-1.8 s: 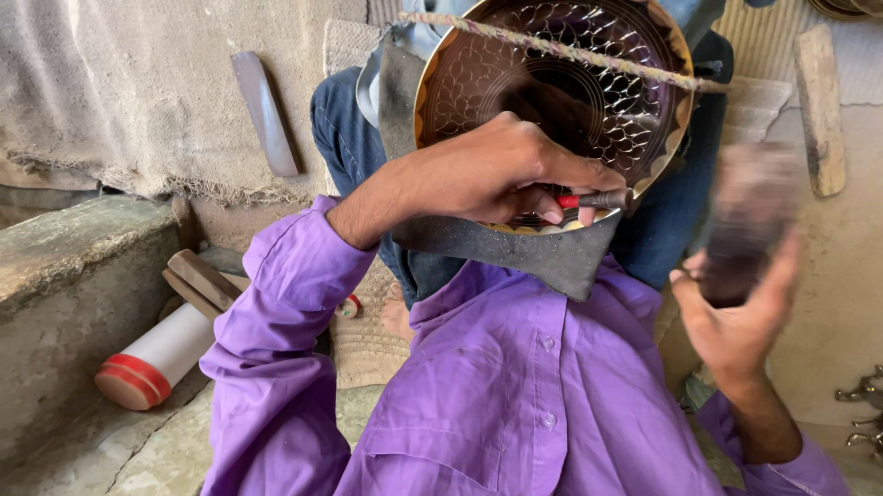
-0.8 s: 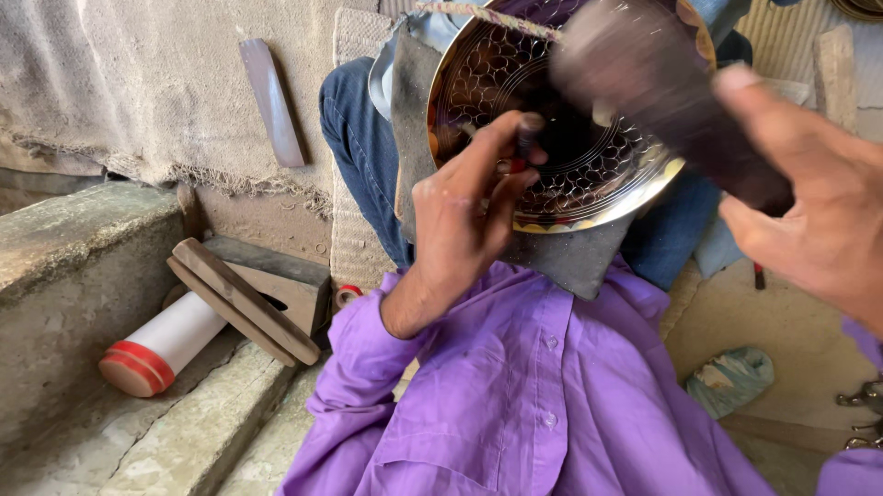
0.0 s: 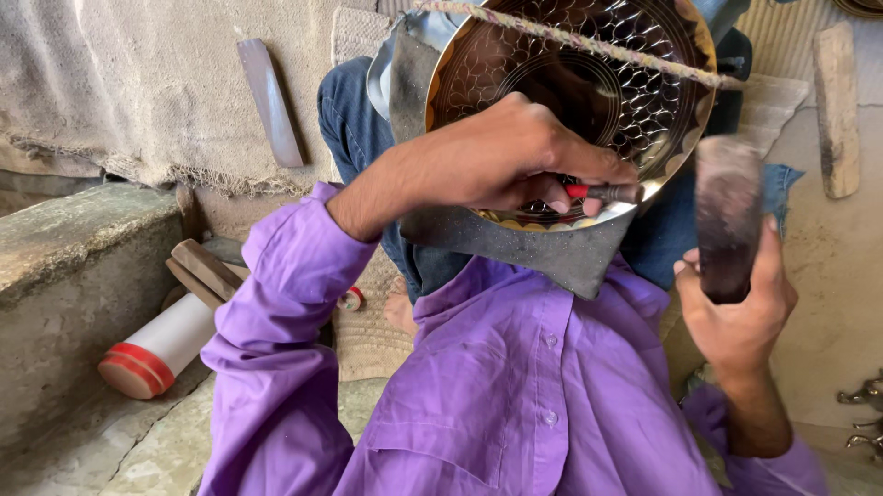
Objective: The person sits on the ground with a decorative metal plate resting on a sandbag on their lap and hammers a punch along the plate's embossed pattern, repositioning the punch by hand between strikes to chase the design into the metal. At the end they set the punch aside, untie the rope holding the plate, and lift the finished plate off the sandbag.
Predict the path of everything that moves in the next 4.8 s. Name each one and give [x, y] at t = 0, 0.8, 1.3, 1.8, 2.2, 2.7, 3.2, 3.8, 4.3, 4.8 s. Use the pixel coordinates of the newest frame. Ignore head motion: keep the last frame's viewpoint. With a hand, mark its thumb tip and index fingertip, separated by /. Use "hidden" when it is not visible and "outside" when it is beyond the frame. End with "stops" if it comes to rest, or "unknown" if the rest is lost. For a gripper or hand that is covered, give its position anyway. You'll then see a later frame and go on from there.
metal punch with red tape: [600, 192] [569, 150] [501, 149] [518, 136] [488, 155] [473, 151] [519, 133] [594, 176] [564, 143] [600, 174]
dark wooden mallet stick: [727, 218] [702, 152] [652, 85] [833, 84] [617, 108] [780, 53] [748, 75] [811, 234] [690, 149] [799, 247]
left hand: [570, 217]/[638, 174] [537, 175]/[581, 123] [515, 163]/[494, 119] [524, 158]/[520, 105] [506, 162]/[478, 129] [508, 154]/[465, 134] [528, 155]/[517, 106] [558, 197]/[628, 150] [540, 166]/[574, 113] [546, 182]/[633, 149]
right hand: [686, 265]/[774, 226] [722, 216]/[787, 129] [768, 158]/[703, 74] [753, 170]/[767, 68] [732, 149]/[687, 56] [762, 125]/[703, 26] [804, 161]/[729, 71] [728, 243]/[768, 231] [721, 215]/[755, 143] [719, 245]/[839, 195]

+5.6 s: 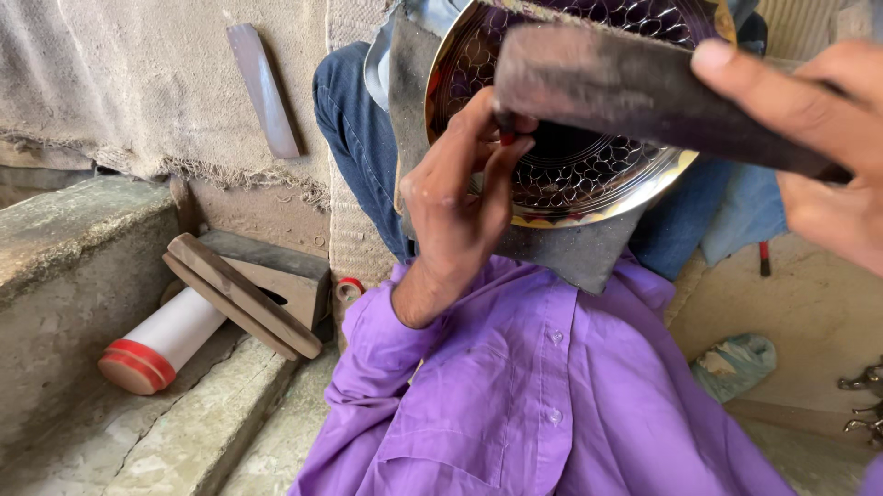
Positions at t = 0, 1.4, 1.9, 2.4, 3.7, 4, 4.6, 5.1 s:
metal punch with red tape: [505, 128] [506, 120] [576, 144] [581, 163] [583, 175] [573, 160] [539, 85] [552, 121]
dark wooden mallet stick: [655, 96] [705, 103] [770, 213] [784, 305] [675, 202] [682, 193] [790, 93] [815, 132]
left hand: [518, 134]/[504, 91] [535, 129]/[543, 99] [560, 184]/[603, 110] [548, 194]/[611, 134] [552, 203]/[612, 148] [551, 179]/[609, 129] [552, 106]/[562, 48] [566, 148]/[545, 88]
right hand: [757, 158]/[733, 51] [778, 191]/[792, 73] [669, 294]/[720, 256] [727, 287]/[763, 286] [687, 255]/[731, 230] [670, 258]/[742, 193] [674, 149]/[825, 70] [692, 175]/[755, 136]

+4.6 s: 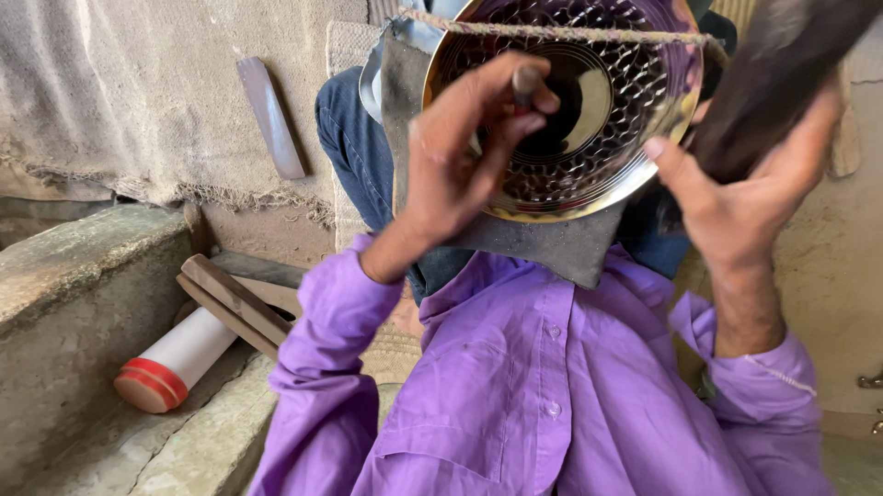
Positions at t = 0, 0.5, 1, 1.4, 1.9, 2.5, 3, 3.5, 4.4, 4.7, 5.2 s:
metal punch with red tape: [524, 94] [540, 128] [540, 135] [556, 133] [583, 143] [587, 145] [578, 140] [532, 140] [592, 153] [613, 185] [612, 191]
dark wooden mallet stick: [766, 90] [800, 128] [870, 158] [743, 69] [709, 135] [856, 211] [748, 108] [831, 71] [866, 213] [721, 204] [725, 229]
left hand: [538, 113]/[542, 57] [555, 153]/[531, 97] [552, 157]/[531, 104] [560, 159]/[552, 105] [574, 170]/[596, 97] [565, 171]/[597, 111] [557, 166]/[584, 101] [540, 161]/[529, 112] [569, 183]/[601, 123] [582, 207]/[642, 163] [572, 194]/[654, 168]
right hand: [662, 150]/[796, 66] [685, 177]/[743, 135] [792, 172]/[829, 166] [794, 162]/[769, 53] [772, 214]/[787, 138] [791, 217]/[810, 221] [762, 192]/[784, 122] [772, 165]/[748, 64] [768, 239]/[809, 182] [734, 261]/[795, 221] [687, 276]/[766, 243]

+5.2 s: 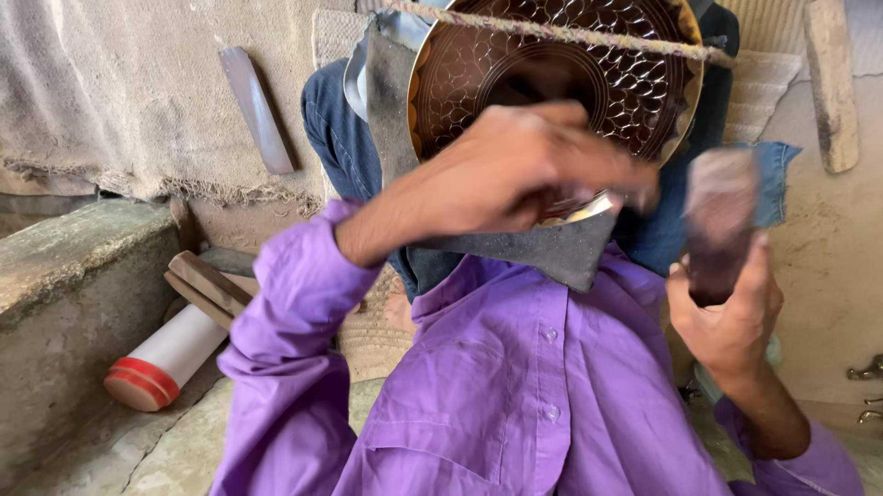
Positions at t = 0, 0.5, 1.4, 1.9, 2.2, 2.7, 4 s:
metal punch with red tape: [607, 190] [508, 138] [564, 155] [567, 156] [567, 158] [519, 136] [577, 174]
dark wooden mallet stick: [720, 225] [766, 112] [758, 125] [828, 179] [741, 140] [655, 100] [678, 182]
left hand: [566, 192]/[650, 167] [524, 163]/[500, 108] [547, 186]/[576, 118] [548, 183]/[586, 118] [544, 183]/[587, 118] [521, 168]/[517, 102] [561, 202]/[609, 143]
right hand: [682, 270]/[762, 240] [717, 217]/[777, 123] [727, 227]/[790, 118] [752, 229]/[788, 203] [726, 228]/[766, 157] [731, 184]/[700, 82] [709, 243]/[766, 173]

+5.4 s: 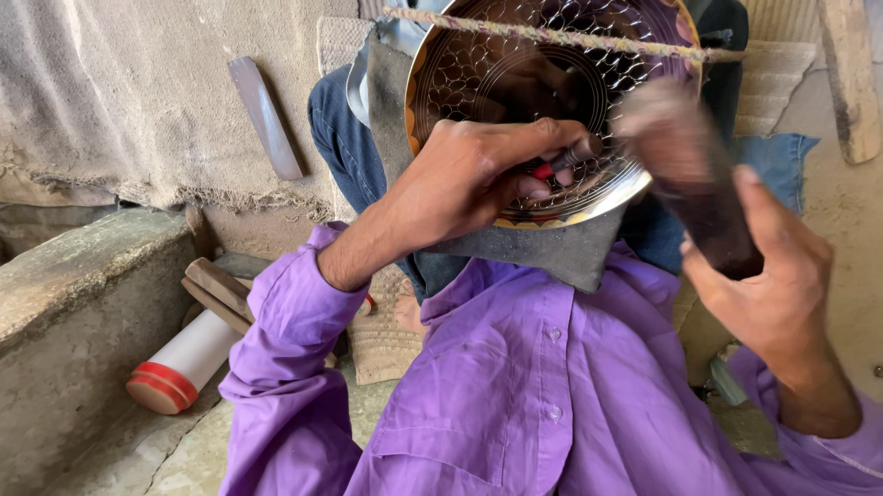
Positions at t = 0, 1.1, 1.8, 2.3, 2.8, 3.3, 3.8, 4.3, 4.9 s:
metal punch with red tape: [564, 160] [576, 187] [503, 139] [481, 165] [522, 142] [513, 144] [513, 148] [499, 136] [500, 96]
dark wooden mallet stick: [693, 179] [687, 217] [686, 90] [619, 115] [809, 71] [683, 76] [664, 107] [660, 117] [759, 85]
left hand: [538, 193]/[581, 126] [543, 209]/[613, 168] [508, 165]/[504, 110] [498, 167]/[464, 129] [526, 171]/[523, 111] [527, 170]/[513, 113] [522, 170]/[518, 113] [519, 151]/[508, 105] [515, 120]/[502, 78]
right hand: [695, 248]/[750, 173] [671, 263]/[733, 215] [737, 175]/[735, 53] [776, 142]/[671, 66] [787, 159]/[805, 135] [779, 159]/[701, 72] [771, 159]/[730, 45] [720, 185]/[731, 71] [659, 148]/[778, 82]

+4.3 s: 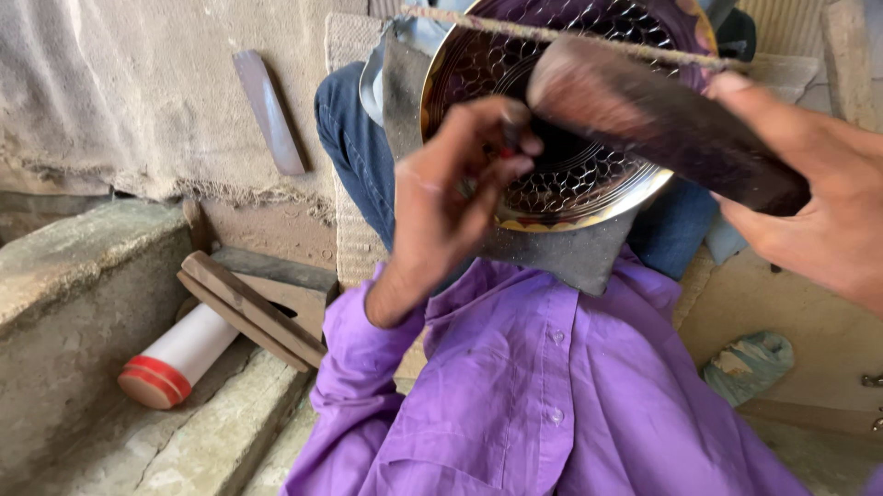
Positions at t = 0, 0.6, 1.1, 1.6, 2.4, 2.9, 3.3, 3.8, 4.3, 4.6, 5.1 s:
metal punch with red tape: [508, 136] [510, 97] [565, 138] [580, 139] [640, 190] [638, 188] [620, 161] [611, 152] [553, 149] [577, 147] [634, 190]
dark wooden mallet stick: [665, 124] [764, 95] [832, 115] [868, 188] [822, 198] [854, 283] [808, 151] [876, 122] [691, 98] [798, 78] [799, 183]
left hand: [527, 153]/[519, 106] [523, 122]/[513, 79] [576, 174]/[571, 106] [580, 180]/[581, 109] [608, 214]/[676, 158] [613, 215]/[679, 158] [596, 190]/[636, 129] [589, 186]/[625, 114] [570, 168]/[550, 111] [580, 178]/[576, 121] [609, 220]/[667, 160]
right hand: [722, 192]/[737, 80] [662, 154]/[783, 92] [687, 145]/[815, 97] [785, 207]/[817, 198] [754, 267]/[848, 196] [781, 276]/[805, 272] [773, 246]/[839, 174] [787, 204]/[820, 176] [809, 149]/[730, 63] [798, 170]/[787, 49] [738, 267]/[805, 188]

